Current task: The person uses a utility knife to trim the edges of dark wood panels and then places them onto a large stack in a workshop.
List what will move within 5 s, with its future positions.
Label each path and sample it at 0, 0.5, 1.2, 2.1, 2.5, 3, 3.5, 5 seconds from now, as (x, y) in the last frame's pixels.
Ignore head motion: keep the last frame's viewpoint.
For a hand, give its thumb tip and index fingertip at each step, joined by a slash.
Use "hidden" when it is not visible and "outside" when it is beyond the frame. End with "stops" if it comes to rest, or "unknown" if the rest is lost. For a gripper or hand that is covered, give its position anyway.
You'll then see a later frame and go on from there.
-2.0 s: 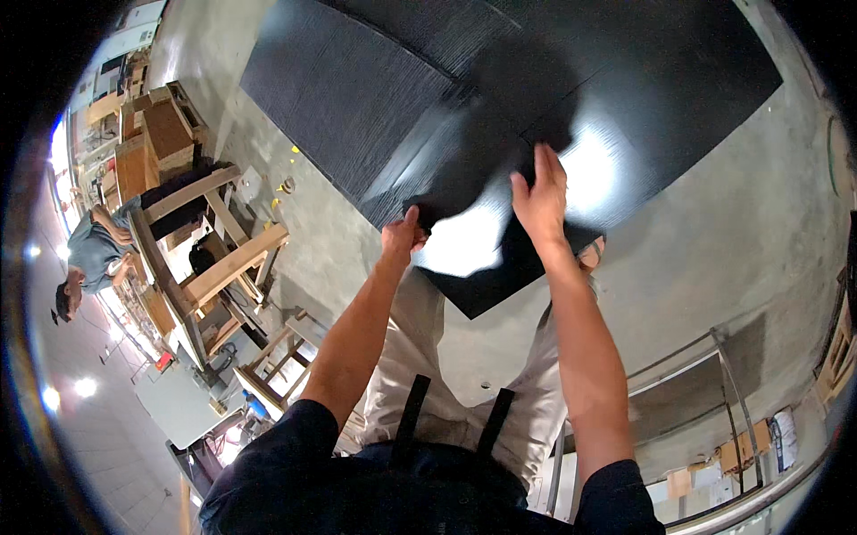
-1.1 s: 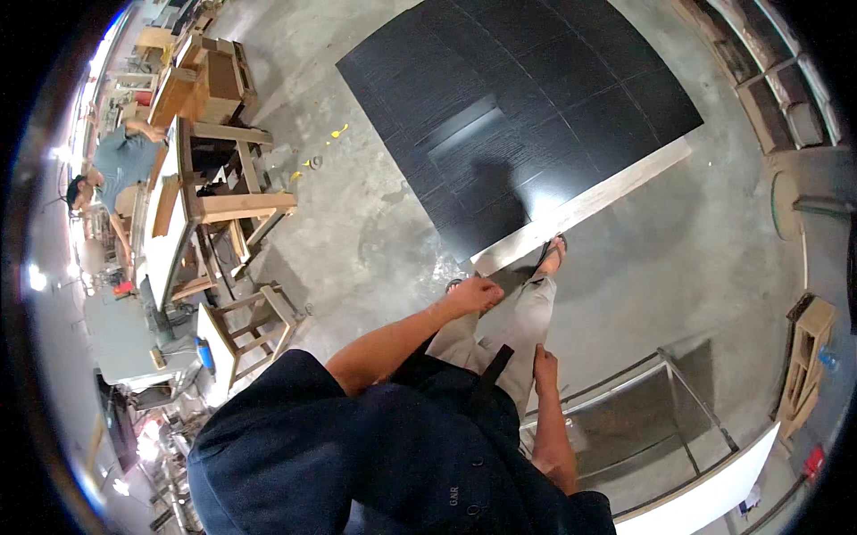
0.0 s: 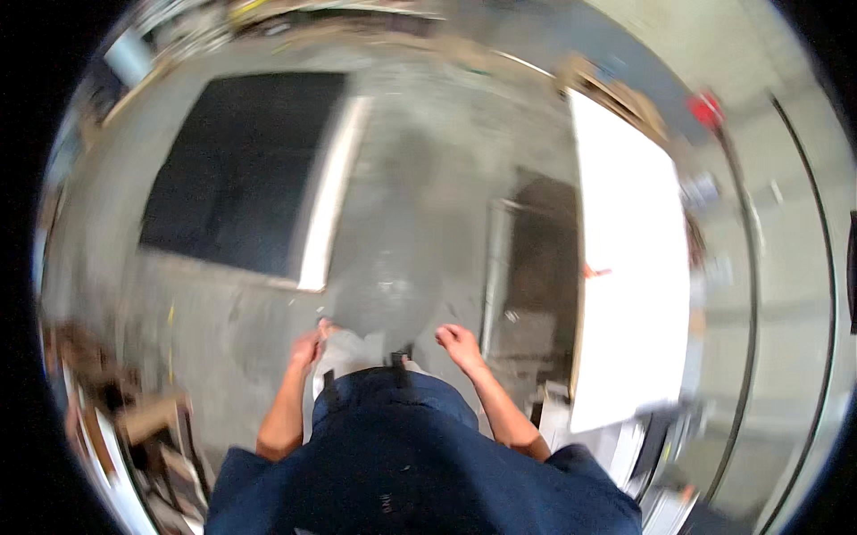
black wood-grain panel: hidden (661, 438) (655, 426) (629, 364) (621, 366) stops
left hand: (319, 332)/(320, 345) (420, 322)/(418, 327) (454, 283)/(448, 287) (598, 326)/(596, 325) (594, 334)/(608, 319) unknown
right hand: (441, 331)/(439, 330) (579, 398)/(577, 393) (635, 415)/(631, 411) (586, 393)/(583, 389) (577, 402)/(593, 412) stops

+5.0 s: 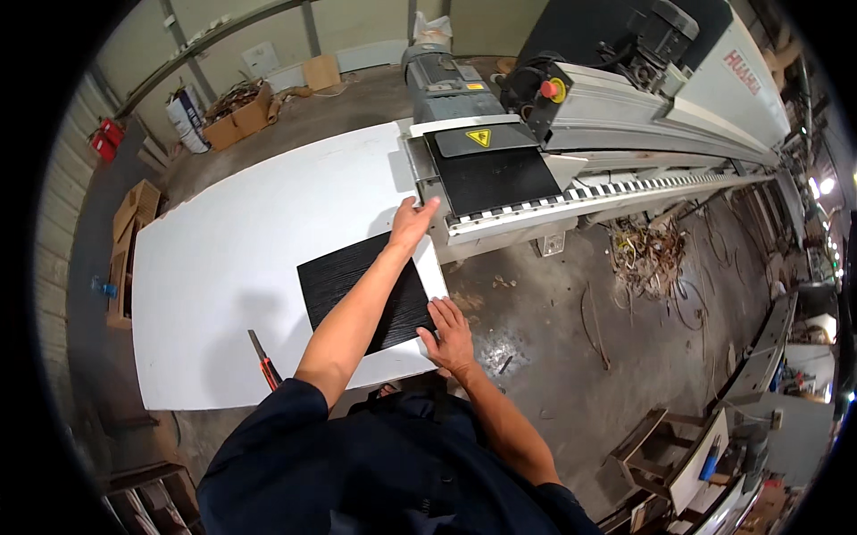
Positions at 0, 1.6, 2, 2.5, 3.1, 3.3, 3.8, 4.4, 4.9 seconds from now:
black wood-grain panel: (495, 177) (370, 290) (381, 279) (375, 261) (380, 267) (381, 266) (397, 264) (368, 289) (367, 294)
left hand: (437, 200)/(415, 199) (351, 360)/(329, 329) (347, 338)/(341, 331) (351, 321)/(344, 318) (353, 331)/(341, 324) (354, 330)/(340, 323) (354, 336)/(346, 333) (342, 363)/(326, 336) (340, 365)/(323, 337)
right hand: (421, 331)/(430, 306) (435, 330)/(445, 297) (448, 316)/(455, 282) (432, 310)/(430, 280) (440, 318)/(438, 289) (443, 319)/(440, 290) (460, 304)/(456, 276) (446, 323)/(440, 298) (438, 329)/(440, 301)

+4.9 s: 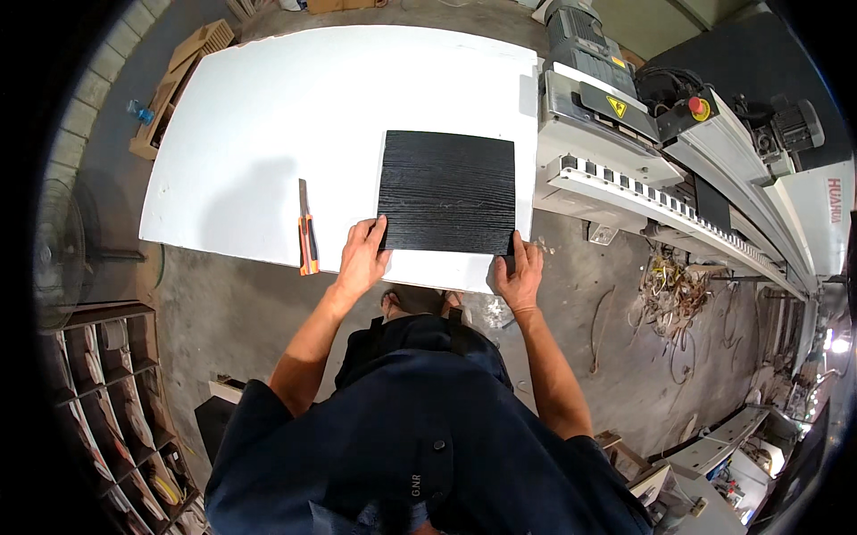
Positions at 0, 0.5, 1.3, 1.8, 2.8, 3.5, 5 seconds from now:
black wood-grain panel: (712, 205) (712, 205) (712, 205) (655, 168) (480, 200) (458, 195) (459, 192)
left hand: (387, 252)/(383, 216) (389, 254)/(380, 217) (559, 153)/(549, 144) (552, 127)/(546, 127) (393, 220)/(381, 192) (391, 248)/(387, 203) (374, 220)/(362, 194)
right hand: (502, 259)/(519, 232) (502, 262)/(518, 233) (504, 263)/(517, 237) (505, 261)/(514, 239) (501, 256)/(518, 235) (499, 257)/(516, 239) (496, 234)/(497, 230)

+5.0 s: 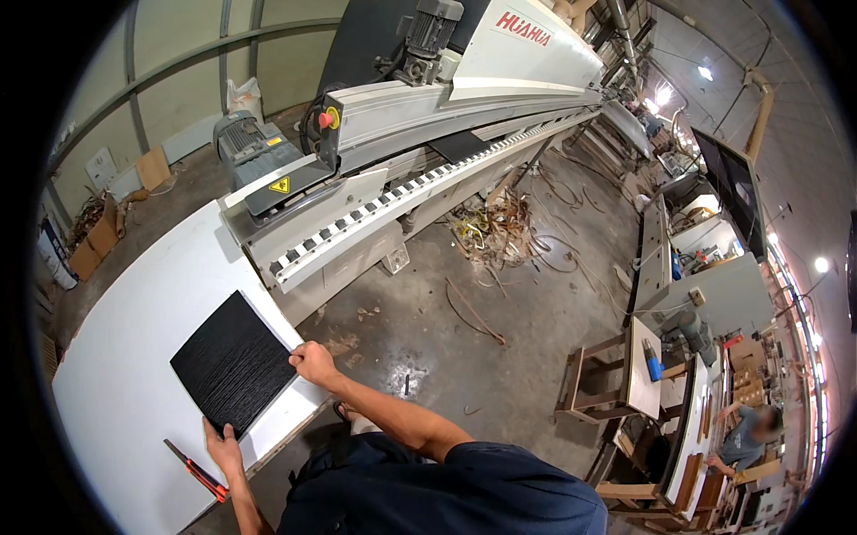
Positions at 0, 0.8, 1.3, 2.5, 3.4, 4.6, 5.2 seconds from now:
black wood-grain panel: (459, 147) (459, 147) (459, 147) (240, 222) (173, 396) (239, 397) (173, 409)
left hand: (225, 427)/(204, 417) (212, 405)/(189, 393) (255, 323)/(238, 304) (237, 261)/(237, 264) (206, 407)/(205, 408) (233, 396)/(215, 370) (192, 405)/(166, 384)
right hand: (292, 361)/(292, 356) (303, 343)/(308, 338) (306, 344)/(306, 346) (304, 353)/(310, 346) (270, 329)/(279, 321) (319, 344)/(321, 335) (268, 339)/(266, 316)

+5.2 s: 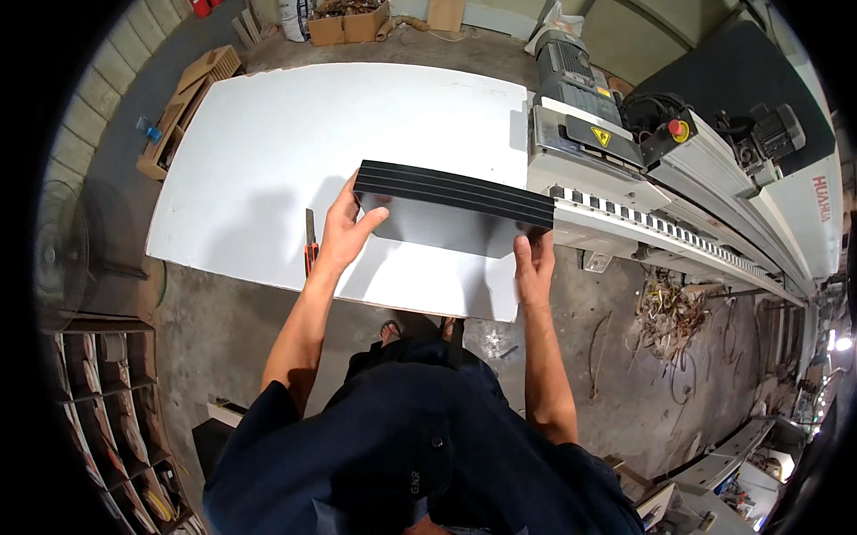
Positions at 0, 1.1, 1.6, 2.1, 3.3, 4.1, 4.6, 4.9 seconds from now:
black wood-grain panel: (449, 225) (455, 251) (351, 458) outside (317, 518) (322, 531) outside outside
left hand: (389, 215)/(380, 177) (398, 272)/(375, 237) (354, 452)/(342, 446) (359, 521)/(365, 510) (342, 505)/(355, 494) (342, 516)/(350, 511) (337, 521)/(353, 520) (336, 522)/(352, 520)
right hand: (515, 238)/(525, 218) (518, 257)/(524, 235) (375, 355)/(360, 324) (297, 472)/(297, 466) (296, 496)/(291, 488) (296, 503)/(291, 493) (298, 514)/(283, 500) (297, 515)/(283, 503)

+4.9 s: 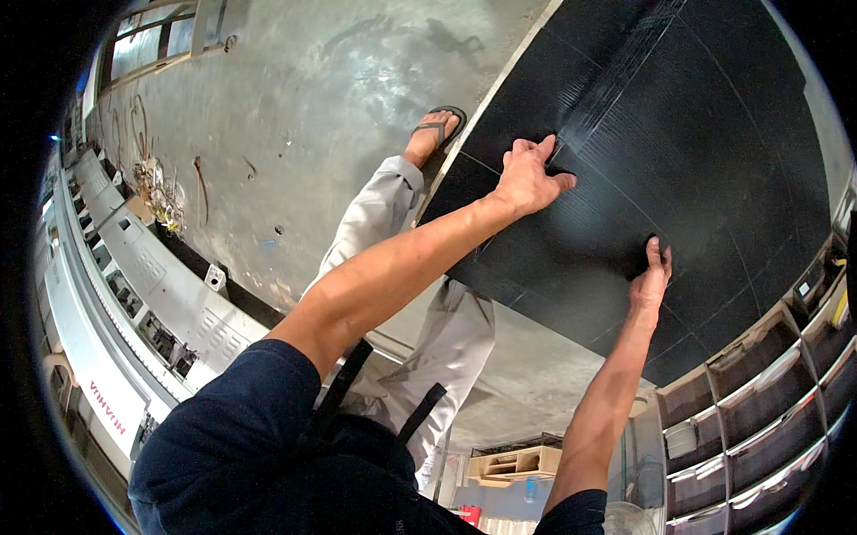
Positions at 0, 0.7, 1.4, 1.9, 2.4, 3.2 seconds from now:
black wood-grain panel: (584, 230) (586, 233) (579, 236) (581, 230) (583, 227) (566, 229)
left hand: (572, 184)/(547, 140) (562, 171)/(548, 144) (552, 189)/(543, 170) (504, 246)/(492, 216) (506, 239)/(493, 220) (502, 221)/(489, 198)
right hand: (654, 237)/(665, 243) (660, 244)/(660, 242) (648, 260)/(654, 264) (570, 292)/(549, 274) (572, 280)/(550, 264) (603, 272)/(595, 276)

